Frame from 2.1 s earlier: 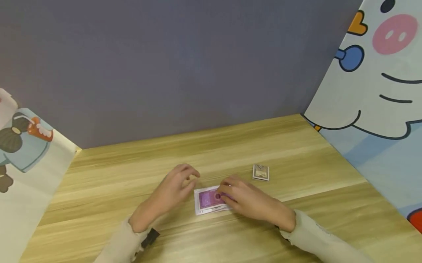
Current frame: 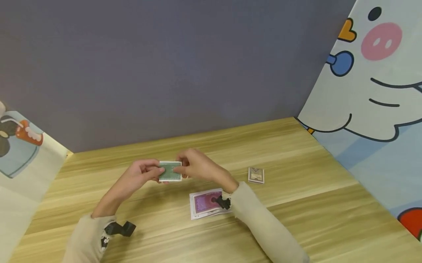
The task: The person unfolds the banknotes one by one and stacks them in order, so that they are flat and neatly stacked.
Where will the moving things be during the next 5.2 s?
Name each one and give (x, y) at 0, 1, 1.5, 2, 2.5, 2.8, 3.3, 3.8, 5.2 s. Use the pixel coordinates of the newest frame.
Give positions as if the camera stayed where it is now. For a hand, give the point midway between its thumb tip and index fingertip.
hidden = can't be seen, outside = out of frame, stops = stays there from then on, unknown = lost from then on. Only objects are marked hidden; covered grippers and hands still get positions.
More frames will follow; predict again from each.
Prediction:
green banknote: (170, 171) (198, 177) (203, 178) (198, 175) (202, 174) (206, 180) (207, 188) (212, 180) (215, 200)
left hand: (164, 172) (192, 180) (196, 182) (194, 180) (186, 163) (186, 162) (195, 170) (194, 179) (203, 201)
right hand: (175, 172) (207, 175) (212, 177) (208, 180) (215, 178) (220, 179) (222, 184) (233, 176) (235, 199)

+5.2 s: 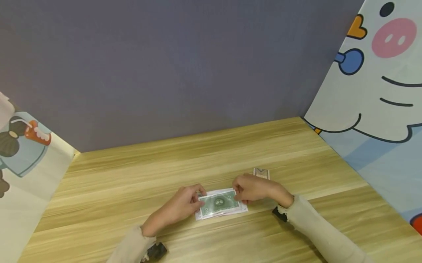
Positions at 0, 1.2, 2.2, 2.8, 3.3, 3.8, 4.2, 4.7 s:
tan banknote: (262, 174) (262, 174) (262, 174) (262, 174) (262, 176) (260, 178) (257, 172) (239, 167)
left hand: (207, 202) (215, 211) (215, 212) (222, 189) (252, 189) (257, 199) (250, 172) (236, 165)
right hand: (239, 201) (224, 208) (227, 208) (252, 172) (262, 172) (262, 173) (257, 166) (244, 163)

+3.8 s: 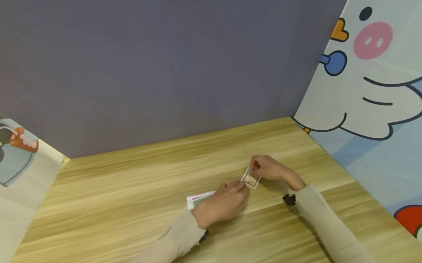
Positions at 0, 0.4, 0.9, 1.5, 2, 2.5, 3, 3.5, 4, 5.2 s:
tan banknote: (251, 178) (246, 172) (228, 168) (206, 188) (202, 190) (200, 191) (207, 192) (208, 199) (208, 203) (207, 204)
left hand: (248, 199) (241, 173) (226, 167) (203, 184) (201, 187) (198, 183) (197, 188) (198, 197) (198, 203) (196, 205)
right hand: (254, 173) (248, 166) (235, 164) (205, 172) (203, 179) (213, 181) (219, 185) (221, 192) (219, 197) (221, 198)

